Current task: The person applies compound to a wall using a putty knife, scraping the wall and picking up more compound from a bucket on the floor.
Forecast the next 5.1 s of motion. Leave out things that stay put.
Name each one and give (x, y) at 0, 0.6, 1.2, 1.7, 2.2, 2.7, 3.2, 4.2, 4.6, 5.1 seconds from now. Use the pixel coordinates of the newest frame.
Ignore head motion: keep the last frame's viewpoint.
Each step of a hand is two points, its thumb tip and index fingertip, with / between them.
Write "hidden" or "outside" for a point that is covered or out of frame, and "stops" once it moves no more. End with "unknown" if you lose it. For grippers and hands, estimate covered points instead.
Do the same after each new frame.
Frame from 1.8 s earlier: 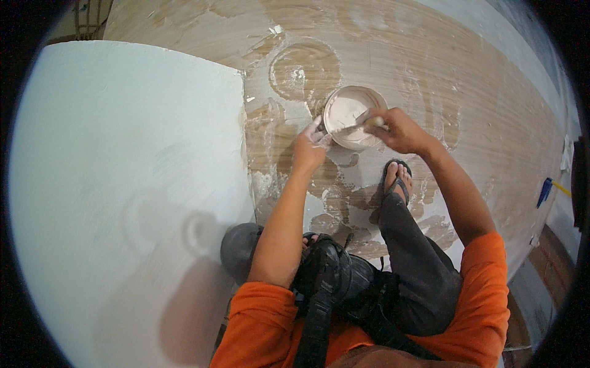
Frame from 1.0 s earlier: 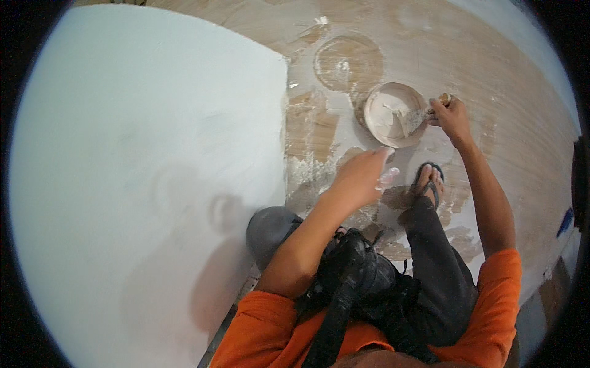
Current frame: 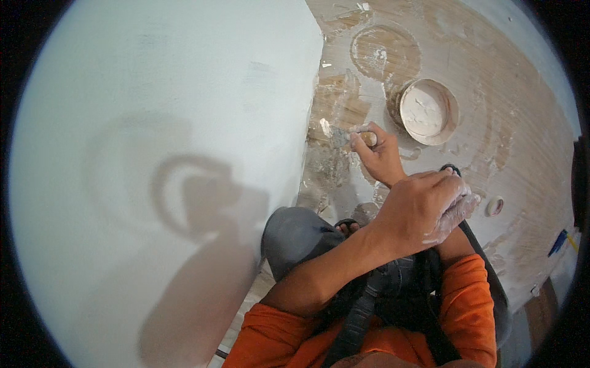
putty knife: (348, 139) (356, 123) (333, 131) (306, 120) (339, 119) (320, 123) (334, 106) (340, 102) (340, 100) (324, 108)
left hand: (466, 203)/(461, 193) (460, 267)/(464, 243) (396, 301)/(395, 266) (384, 299)/(376, 264) (401, 289)/(398, 250) (403, 282)/(399, 243) (410, 275)/(405, 235) (412, 268)/(406, 230) (409, 275)/(403, 236) (405, 281)/(400, 242)
right hand: (353, 137)/(354, 133) (357, 130)/(361, 122) (331, 134)/(338, 128) (301, 133)/(307, 121) (340, 128)/(346, 119) (315, 128)/(322, 118) (331, 114)/(339, 104) (340, 111)/(345, 103) (345, 111)/(346, 100) (334, 125)/(332, 118)

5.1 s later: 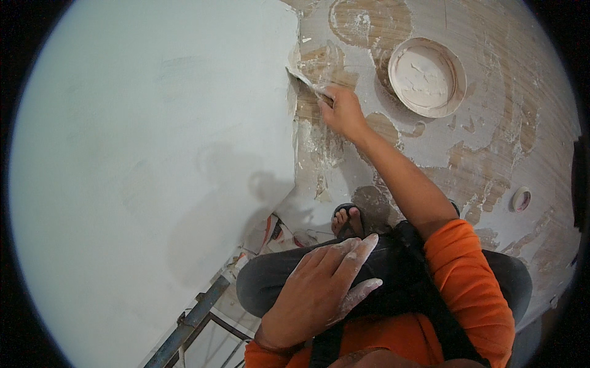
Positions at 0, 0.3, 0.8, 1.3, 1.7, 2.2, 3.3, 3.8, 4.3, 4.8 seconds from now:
putty knife: (310, 86) (309, 117) (326, 83) (306, 67) (296, 61) (330, 75) (336, 73) (323, 60) (312, 82) (324, 89)
left hand: (375, 284)/(370, 235) (380, 284)/(378, 234) (370, 297)/(370, 252) (342, 317)/(342, 281) (338, 322)/(342, 283) (341, 315)/(344, 277) (340, 312)/(342, 272) (339, 290)/(334, 249) (363, 285)/(356, 240) (373, 283)/(369, 235)
right hand: (322, 103)/(321, 96) (324, 134)/(322, 128) (336, 92)/(334, 81) (309, 71)/(321, 70) (295, 57)/(303, 52) (336, 72)/(341, 74) (340, 80)/(346, 72) (328, 70)/(330, 61) (325, 98)/(325, 93) (332, 100)/(331, 92)

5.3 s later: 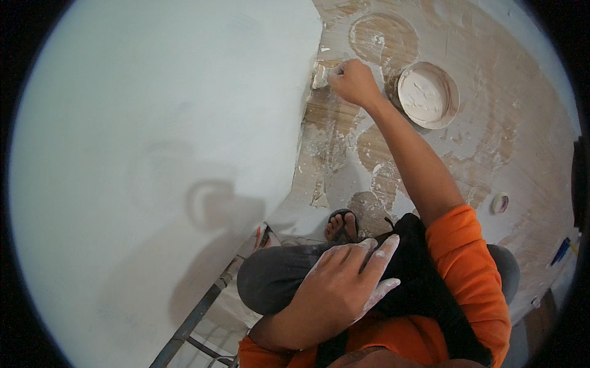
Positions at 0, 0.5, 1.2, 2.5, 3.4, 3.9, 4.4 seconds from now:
putty knife: (327, 75) (310, 54) (340, 71) (339, 99) (451, 107) (446, 107) (458, 114)
left hand: (394, 283)/(394, 238) (388, 298)/(391, 254) (378, 292)/(381, 249) (402, 281)/(403, 236) (390, 150)/(378, 126) (398, 113)/(382, 88) (397, 104)/(385, 86)
right hand: (333, 78)/(341, 79) (305, 54)/(320, 42) (343, 80)/(348, 73) (347, 111)/(346, 102) (466, 127)/(462, 118) (457, 130)/(451, 116) (471, 135)/(465, 127)

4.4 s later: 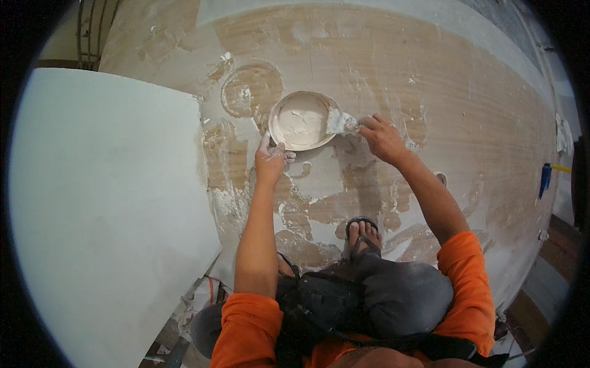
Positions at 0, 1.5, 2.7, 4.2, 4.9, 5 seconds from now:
putty knife: (348, 123) (347, 120) (368, 133) (353, 147) (350, 141) (349, 145)
small round bucket of compound: (303, 121) (301, 122) (333, 126) (332, 124) (336, 118) (334, 118)
left hand: (283, 143)/(271, 130) (276, 137)/(268, 127) (329, 143)/(310, 122) (327, 136)/(310, 119) (334, 135)/(316, 119) (329, 133)/(310, 117)
right hand: (369, 137)/(360, 132) (363, 132)/(357, 124) (381, 141)/(385, 132) (367, 131)/(363, 133) (351, 136)/(355, 130) (352, 134)/(353, 130)

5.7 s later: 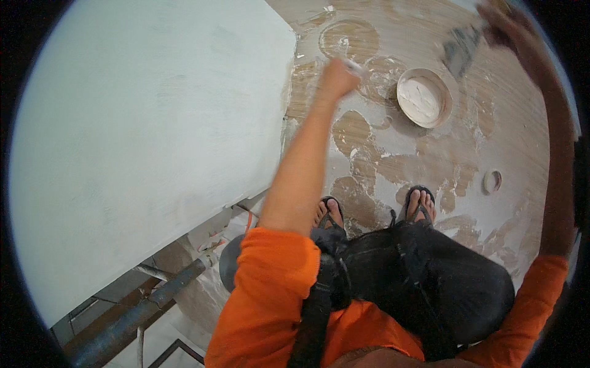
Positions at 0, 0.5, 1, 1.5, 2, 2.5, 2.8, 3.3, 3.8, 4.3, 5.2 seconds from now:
putty knife: (470, 39) (353, 43) (325, 41) (303, 36) (304, 40) (323, 48) (319, 42) (311, 48) (319, 44) (327, 36) (439, 90)
left hand: (364, 77)/(351, 71) (320, 194)/(309, 153) (344, 221)/(339, 169) (338, 227)/(335, 169) (343, 228)/(342, 171) (343, 220)/(341, 165) (344, 219)/(341, 166) (348, 220)/(346, 167) (346, 218)/(343, 169) (353, 203)/(348, 155) (297, 185)/(293, 189)
right hand: (488, 15)/(484, 16) (357, 28)/(361, 37) (317, 43)/(329, 42) (296, 39)/(307, 35) (300, 43)/(311, 40) (324, 43)/(332, 42) (311, 40)/(321, 40) (312, 46)/(321, 42) (314, 42)/(323, 41) (334, 33)/(336, 34) (462, 101)/(453, 89)

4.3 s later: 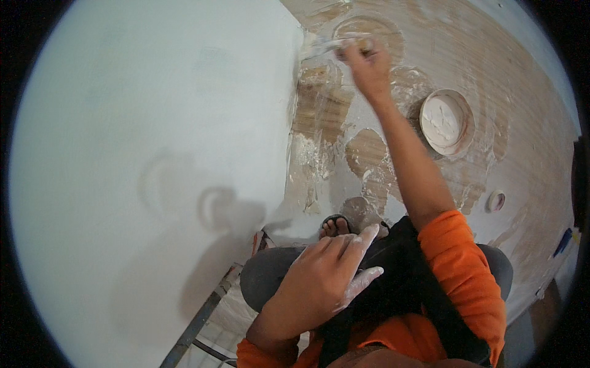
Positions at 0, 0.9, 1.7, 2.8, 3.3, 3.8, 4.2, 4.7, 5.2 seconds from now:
putty knife: (334, 46) (458, 126) (473, 200) (469, 181) (509, 178) hidden (506, 166) (460, 118) (454, 119)
left hand: (374, 275)/(372, 229) (299, 217)/(294, 219) (321, 159)/(296, 149) (323, 164)/(298, 149) (364, 193)/(354, 171) (445, 336)/(469, 301) (404, 345)/(405, 329) (399, 116)/(381, 113) (415, 126)/(405, 109)
right hand: (343, 44)/(344, 43) (481, 143)/(472, 126) (485, 212)/(483, 206) (486, 196)/(482, 187) (524, 202)/(522, 184) unknown

